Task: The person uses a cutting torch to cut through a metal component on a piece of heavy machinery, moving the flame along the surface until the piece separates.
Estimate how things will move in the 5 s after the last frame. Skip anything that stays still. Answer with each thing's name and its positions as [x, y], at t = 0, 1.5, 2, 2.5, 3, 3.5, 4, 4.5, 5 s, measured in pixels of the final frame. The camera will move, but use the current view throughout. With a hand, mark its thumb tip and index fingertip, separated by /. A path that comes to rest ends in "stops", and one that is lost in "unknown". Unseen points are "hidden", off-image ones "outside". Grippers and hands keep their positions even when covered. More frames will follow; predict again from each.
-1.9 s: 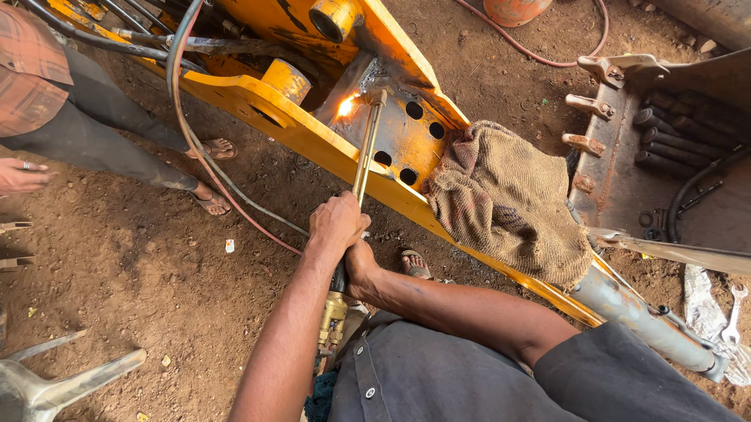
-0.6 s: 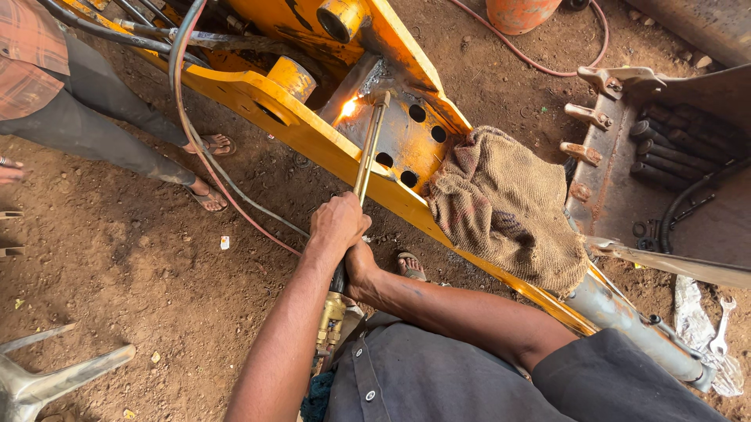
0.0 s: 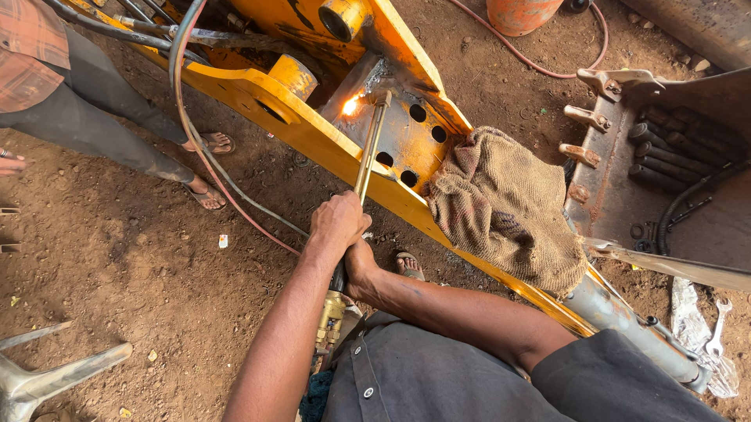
brass cutting torch: [351, 223] [364, 218] [364, 215] [362, 213] [362, 212] [360, 214] [361, 214] [357, 216] [354, 215]
left hand: [366, 218]/[349, 209] [376, 208]/[361, 205] [378, 207]/[364, 205] [295, 267]/[300, 277] [321, 295]/[330, 295] [302, 287]/[312, 278] [312, 296]/[325, 289] [308, 294]/[321, 291] [363, 203]/[333, 188]
right hand: [343, 228]/[325, 238] [350, 218]/[332, 229] [351, 213]/[330, 227] [342, 224]/[332, 231] [343, 223]/[334, 229] [343, 223]/[332, 232] [343, 225]/[332, 237] [340, 225]/[329, 239] [336, 221]/[319, 232]

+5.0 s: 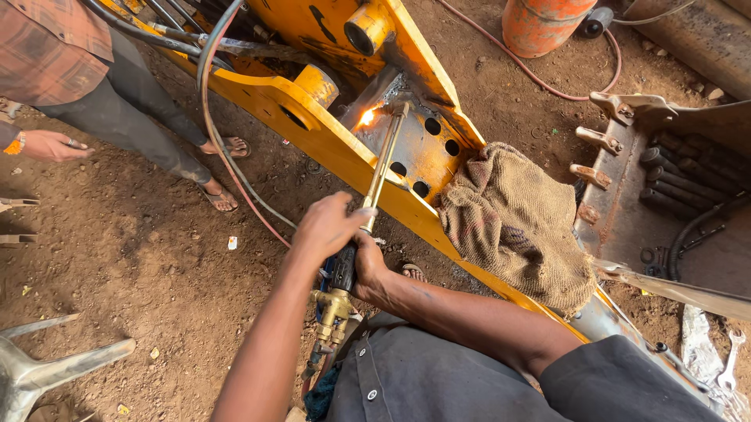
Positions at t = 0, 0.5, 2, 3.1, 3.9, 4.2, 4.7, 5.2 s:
left hand: [374, 211]/[346, 194] [380, 225]/[363, 216] [381, 226]/[363, 217] [380, 225]/[361, 215] [382, 229]/[362, 218] stops

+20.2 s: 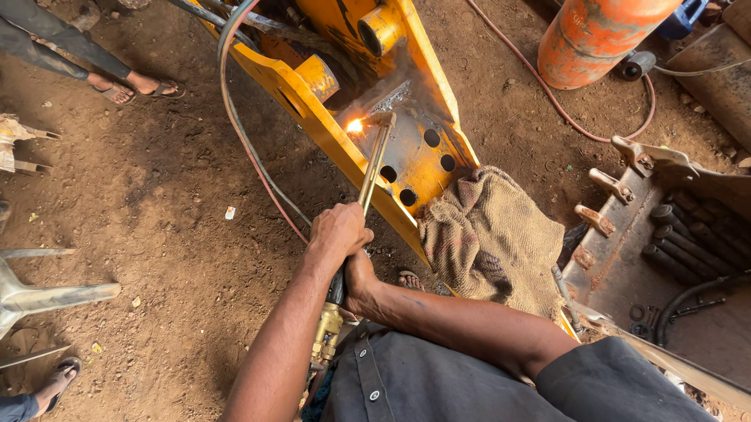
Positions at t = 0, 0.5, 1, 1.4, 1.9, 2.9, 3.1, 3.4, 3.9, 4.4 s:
left hand: [368, 232]/[354, 226] [370, 231]/[354, 222] [239, 121]/[182, 114] [368, 198]/[343, 193] [376, 228]/[357, 219] stops

